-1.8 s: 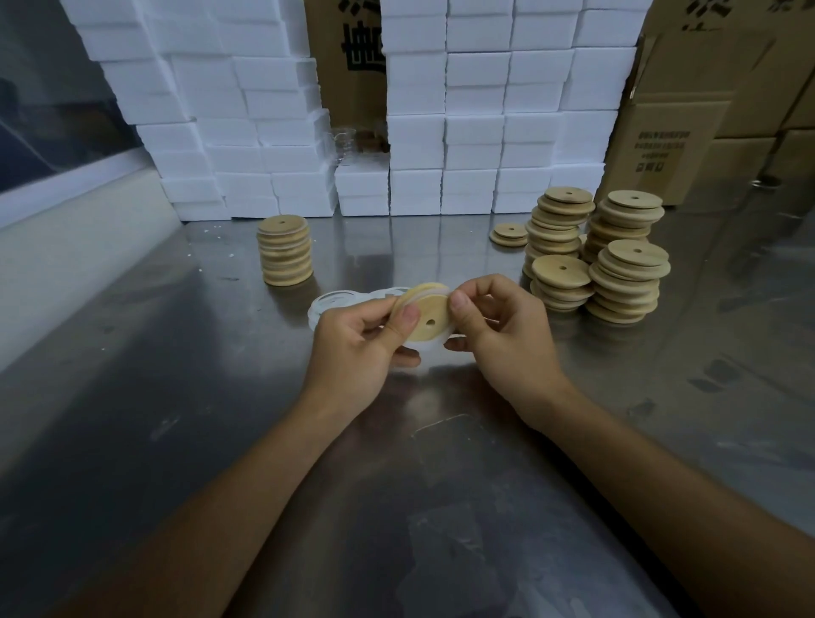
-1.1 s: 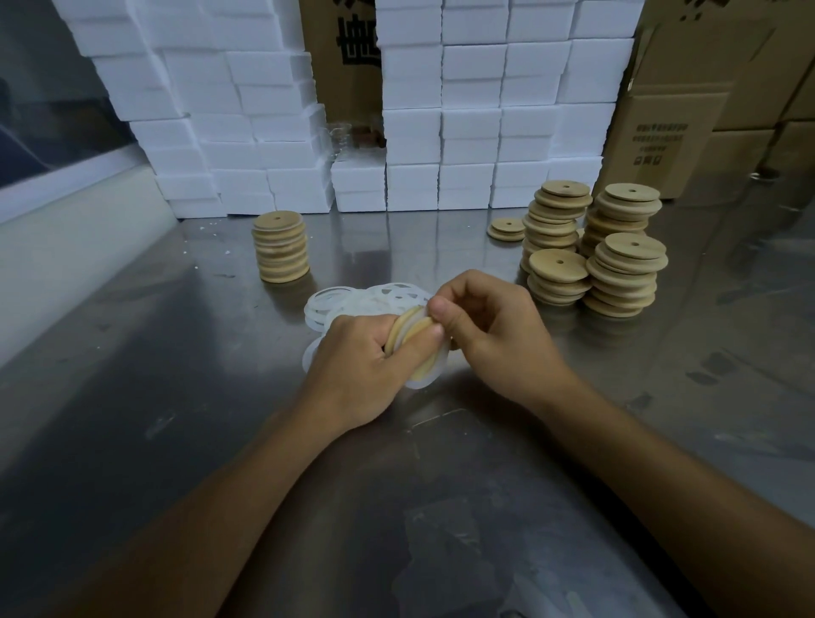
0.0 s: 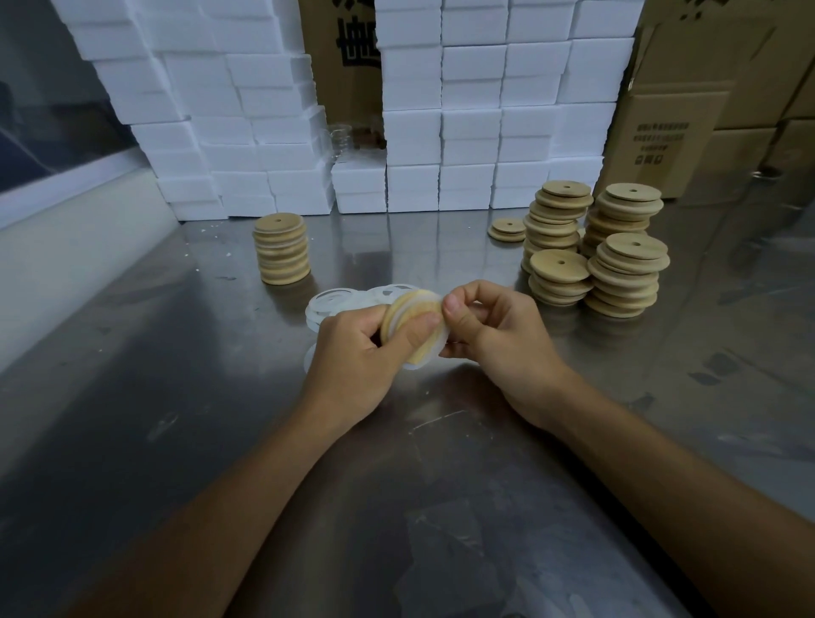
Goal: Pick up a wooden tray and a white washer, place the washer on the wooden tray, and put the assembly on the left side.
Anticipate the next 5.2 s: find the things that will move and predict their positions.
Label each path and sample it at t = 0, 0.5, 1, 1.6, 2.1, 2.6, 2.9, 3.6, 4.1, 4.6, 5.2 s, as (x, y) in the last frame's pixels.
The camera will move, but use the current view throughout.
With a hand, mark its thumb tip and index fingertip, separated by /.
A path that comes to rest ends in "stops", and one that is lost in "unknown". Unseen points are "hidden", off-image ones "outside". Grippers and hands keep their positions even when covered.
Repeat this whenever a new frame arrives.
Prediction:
round wooden disc with center hole: (413, 327) (417, 350) (418, 345) (411, 331) (418, 351) (414, 342) (411, 335) (412, 330) (435, 311) (415, 324) (413, 309)
white translucent ring washer: (416, 330) (422, 349) (423, 346) (417, 331) (423, 351) (418, 343) (413, 335) (413, 330) (436, 311) (415, 324) (413, 309)
left hand: (432, 311)/(410, 341) (438, 334)/(427, 358) (434, 330)/(432, 333) (434, 316)/(421, 334) (441, 338)/(434, 347) (431, 328)/(435, 330) (428, 321)/(429, 334) (436, 316)/(430, 338) (438, 318)/(417, 350) (429, 328)/(423, 333) (424, 304)/(400, 305)
right hand: (441, 301)/(440, 312) (431, 310)/(434, 321) (440, 308)/(434, 320) (440, 308)/(442, 321) (444, 313)/(439, 329) (438, 303)/(433, 324) (436, 302)/(433, 323) (441, 299)/(433, 316) (467, 287)/(444, 309) (453, 302)/(446, 310) (439, 303)/(443, 306)

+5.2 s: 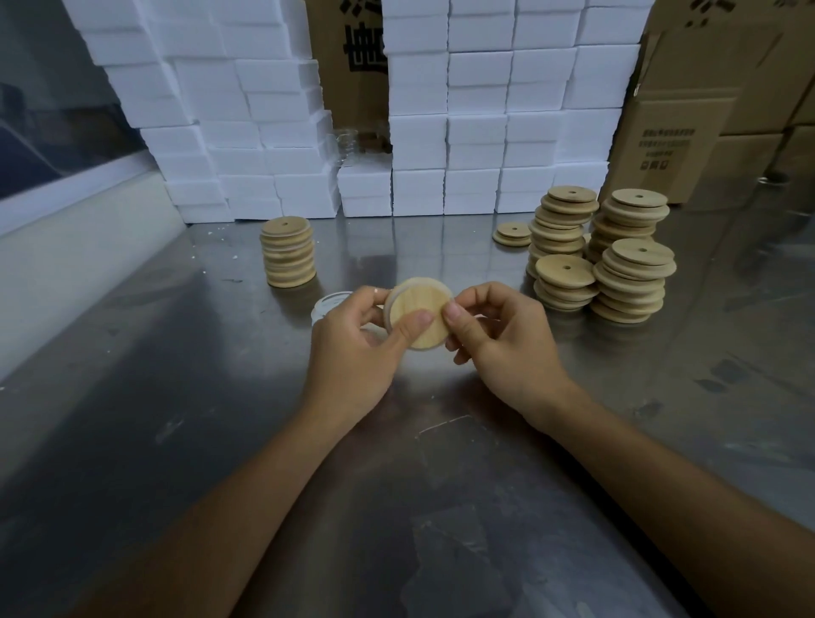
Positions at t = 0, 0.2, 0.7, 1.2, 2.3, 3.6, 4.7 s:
round wooden disc with center hole: (420, 313) (418, 307) (425, 304) (337, 238) (280, 209) (279, 216) (279, 216)
white translucent ring washer: (419, 313) (418, 306) (426, 303) (339, 242) (280, 213) hidden hidden
round wooden disc with center hole: (642, 254) (642, 254) (642, 254) (642, 254) (642, 254) (642, 254) (581, 248)
left hand: (430, 309)/(406, 309) (416, 304)/(400, 315) (392, 311)/(390, 332) (323, 270)/(335, 282) (276, 232)/(278, 230) (381, 331)/(371, 341) (420, 350)/(416, 312)
right hand: (445, 308)/(449, 311) (440, 305)/(445, 301) (449, 298)/(455, 297) (487, 281)/(483, 296) (475, 288)/(475, 306) (543, 264)/(549, 262) (572, 251)/(582, 235)

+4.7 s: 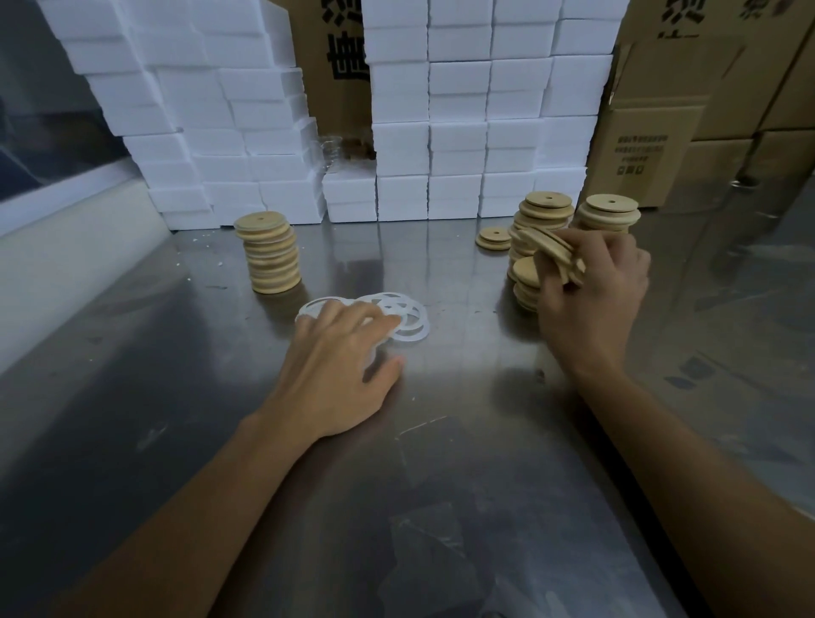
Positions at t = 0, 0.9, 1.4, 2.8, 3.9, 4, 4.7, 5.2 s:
round wooden disc with center hole: (554, 252) (489, 280) (480, 289) (410, 330) (404, 335) (403, 335) (397, 352) (399, 328)
white translucent ring washer: hidden hidden (369, 322) (409, 336) (404, 340) (404, 340) (402, 357) (400, 329)
left hand: (401, 353)/(397, 316) (380, 342)/(386, 345) (360, 316)/(360, 325) (397, 312)/(392, 309) (369, 321)/(366, 334) (370, 322)/(365, 336) (412, 333)/(386, 379) (397, 302)/(401, 342)
right hand: (546, 255)/(556, 239) (499, 305)/(492, 252) (480, 295)/(477, 261) (428, 304)/(425, 310) (427, 319)/(426, 319) (427, 318)/(426, 319) (422, 328)/(416, 329) (423, 308)/(418, 320)

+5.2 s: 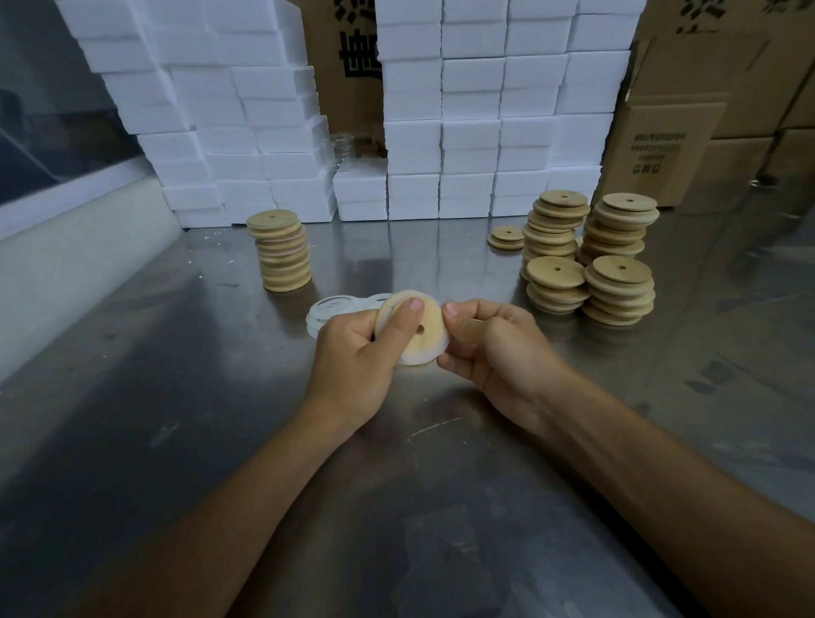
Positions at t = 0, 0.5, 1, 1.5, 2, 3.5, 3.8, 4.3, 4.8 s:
round wooden disc with center hole: (413, 327) (415, 334) (414, 351) (408, 337) (407, 326) (408, 337) (407, 340) (417, 353) (413, 347)
white translucent ring washer: (413, 329) (418, 336) (420, 352) (413, 338) (410, 330) (411, 341) (410, 341) (420, 353) (413, 346)
left hand: (410, 302)/(414, 342) (439, 332)/(423, 355) (430, 330)/(426, 350) (416, 320)/(417, 343) (417, 311)/(414, 340) (423, 316)/(412, 328) (426, 321)/(416, 330) (432, 332)/(424, 341) (422, 321)/(420, 334)
right hand: (437, 308)/(432, 320) (445, 311)/(441, 321) (432, 311)/(429, 325) (431, 302)/(427, 330) (436, 298)/(420, 323) (431, 301)/(419, 324) (435, 308)/(422, 324) (429, 307)/(428, 324) (436, 310)/(426, 336)

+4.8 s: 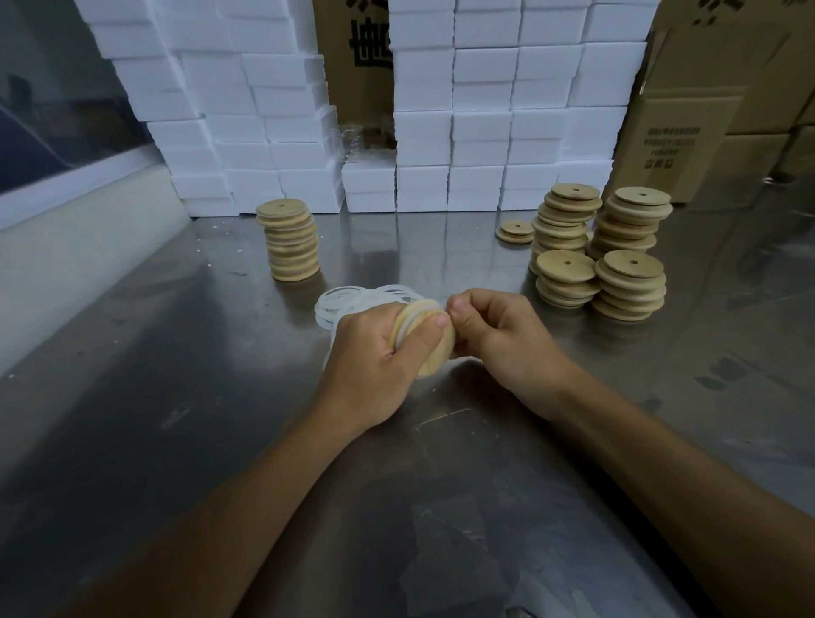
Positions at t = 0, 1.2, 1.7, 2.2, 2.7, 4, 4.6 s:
round wooden disc with center hole: (423, 338) (425, 306) (422, 291) (302, 183) (286, 188) (277, 196) (277, 196)
white translucent ring washer: (423, 336) (425, 304) (423, 290) (305, 189) (287, 194) hidden hidden
left hand: (433, 311)/(429, 324) (397, 296)/(397, 312) (384, 291)/(389, 313) (290, 224)/(300, 222) (269, 212)/(287, 209) (377, 303)/(359, 336) (403, 330)/(376, 323)
right hand: (447, 301)/(435, 327) (450, 301)/(453, 299) (455, 297)/(452, 303) (454, 297)/(451, 316) (452, 300)/(449, 316) (492, 278)/(494, 288) (596, 292)/(605, 255)

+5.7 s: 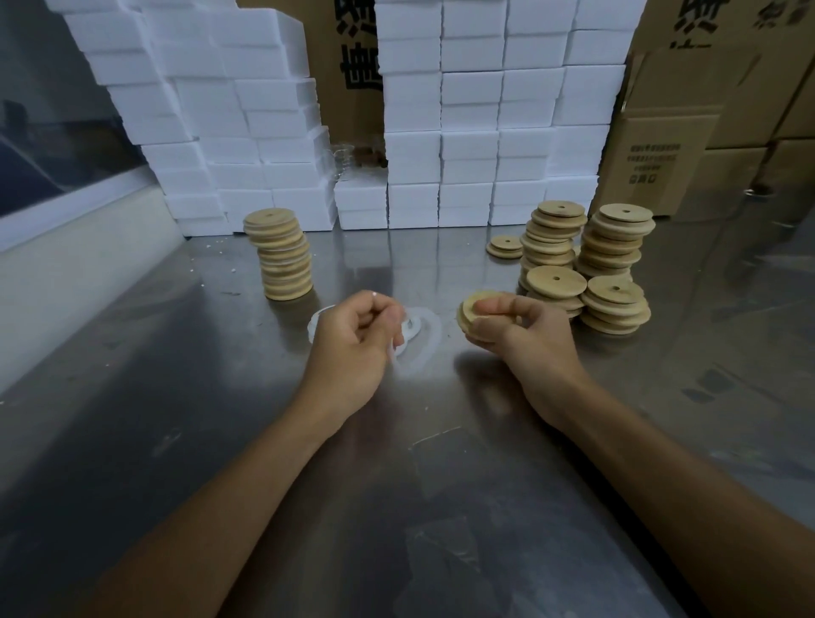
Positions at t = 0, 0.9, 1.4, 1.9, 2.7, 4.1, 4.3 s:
round wooden disc with center hole: (486, 316) (437, 344) (425, 339) (422, 343) (422, 343) (417, 339) (413, 332)
white translucent ring washer: (411, 342) (431, 341) (427, 336) (422, 345) (423, 348) (420, 342) (415, 336)
left hand: (389, 308)/(403, 320) (424, 321)/(429, 322) (407, 310)/(415, 315) (400, 321)/(398, 329) (395, 321)/(396, 328) (422, 311)/(404, 347) (419, 308)/(404, 343)
right hand: (472, 327)/(473, 312) (443, 311)/(444, 317) (444, 316)/(444, 321) (441, 324)/(444, 329) (443, 329)/(445, 332) (445, 316)/(442, 327) (441, 310)/(427, 324)

